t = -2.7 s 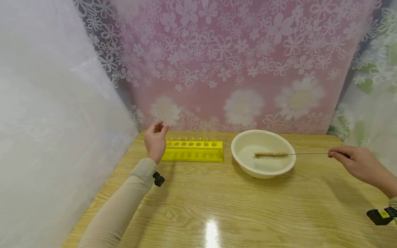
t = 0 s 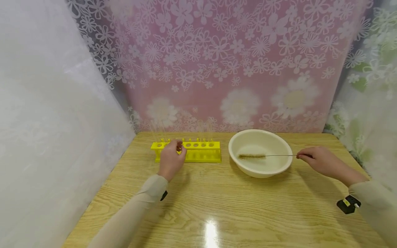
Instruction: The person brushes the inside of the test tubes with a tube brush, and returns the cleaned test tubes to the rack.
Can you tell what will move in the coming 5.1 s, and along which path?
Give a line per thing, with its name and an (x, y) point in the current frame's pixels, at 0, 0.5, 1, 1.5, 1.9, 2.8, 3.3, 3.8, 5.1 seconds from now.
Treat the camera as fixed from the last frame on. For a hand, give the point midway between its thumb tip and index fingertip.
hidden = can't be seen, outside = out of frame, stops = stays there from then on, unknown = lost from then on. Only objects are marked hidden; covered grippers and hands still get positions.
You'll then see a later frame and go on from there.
wire tube brush: (275, 156) (273, 155) (274, 153) (278, 151) (279, 150) (279, 150) (282, 147) (284, 147) (261, 152)
clear glass test tube: (203, 139) (203, 139) (203, 139) (203, 138) (201, 131) (215, 136) (221, 147) (221, 151) (230, 154)
left hand: (188, 145) (201, 141) (207, 135) (209, 135) (207, 130) (222, 133) (227, 149) (227, 153) (237, 157)
right hand: (299, 157) (298, 157) (302, 155) (307, 153) (308, 152) (309, 151) (313, 149) (317, 149) (291, 153)

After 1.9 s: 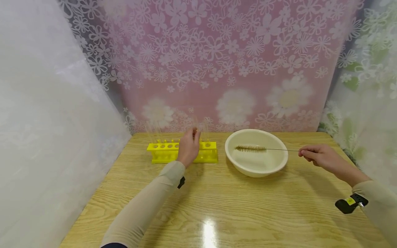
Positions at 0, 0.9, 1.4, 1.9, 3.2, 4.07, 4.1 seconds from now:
wire tube brush: (274, 149) (275, 149) (278, 147) (279, 147) (257, 152) (233, 156) (232, 156)
clear glass test tube: (197, 131) (211, 136) (217, 147) (218, 151) (226, 154) stops
left hand: (204, 130) (218, 133) (223, 149) (223, 153) (233, 157) stops
right hand: (303, 151) (304, 150) (308, 148) (311, 147) (286, 152) (255, 156) (255, 156)

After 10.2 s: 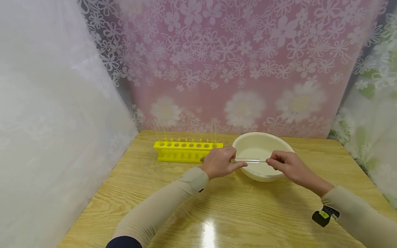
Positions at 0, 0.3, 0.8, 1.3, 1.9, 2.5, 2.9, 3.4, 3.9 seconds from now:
wire tube brush: (241, 161) (241, 160) (241, 160) (241, 160) (241, 161) (242, 162) (246, 162) (266, 160) (281, 159)
clear glass test tube: (233, 161) (233, 160) (233, 160) (232, 160) (233, 160) (233, 161) (236, 162) (226, 159) (222, 158)
left hand: (242, 163) (243, 164) (242, 164) (242, 163) (243, 164) (242, 165) (244, 166) (233, 163) (229, 162)
right hand: (272, 164) (271, 162) (272, 163) (273, 164) (271, 164) (271, 167) (278, 167) (299, 163) (313, 161)

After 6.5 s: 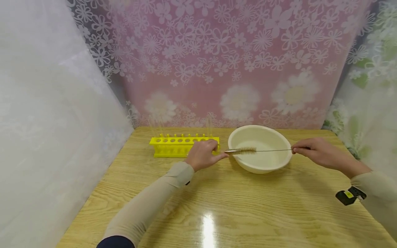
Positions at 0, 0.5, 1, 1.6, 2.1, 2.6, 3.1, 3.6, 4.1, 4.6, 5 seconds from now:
wire tube brush: (264, 151) (233, 154) (260, 149) (292, 143) (291, 143) (290, 144) (288, 148) (288, 147) (287, 148) (285, 148) (284, 147)
clear glass test tube: (218, 151) (226, 153) (224, 153) (216, 148) (221, 146) (221, 145) (223, 142) (226, 142) (225, 142) (219, 136) (196, 127)
left hand: (225, 155) (236, 157) (232, 157) (224, 152) (230, 148) (232, 146) (234, 145) (236, 143) (236, 144) (224, 137) (205, 127)
right hand: (294, 150) (261, 157) unknown

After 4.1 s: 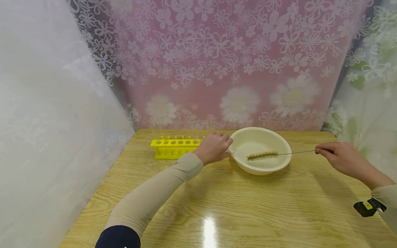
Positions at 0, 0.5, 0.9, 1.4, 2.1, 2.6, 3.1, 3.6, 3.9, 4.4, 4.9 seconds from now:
wire tube brush: (287, 154) (285, 153) (284, 152) (282, 152) (283, 156) (282, 155) (279, 154) (278, 153) (278, 154) (274, 153) (274, 153)
clear glass test tube: (223, 146) (217, 140) (194, 130) (170, 126) (168, 129) (170, 134) stops
left hand: (234, 148) (222, 141) (203, 131) (181, 125) (177, 127) (177, 130) (176, 134) (177, 140) (176, 142) (193, 141) (211, 134)
right hand: (319, 149) (317, 148) (315, 148) (312, 148) (314, 153) (312, 152) (310, 149) (307, 149) (305, 151) (300, 153) (300, 150)

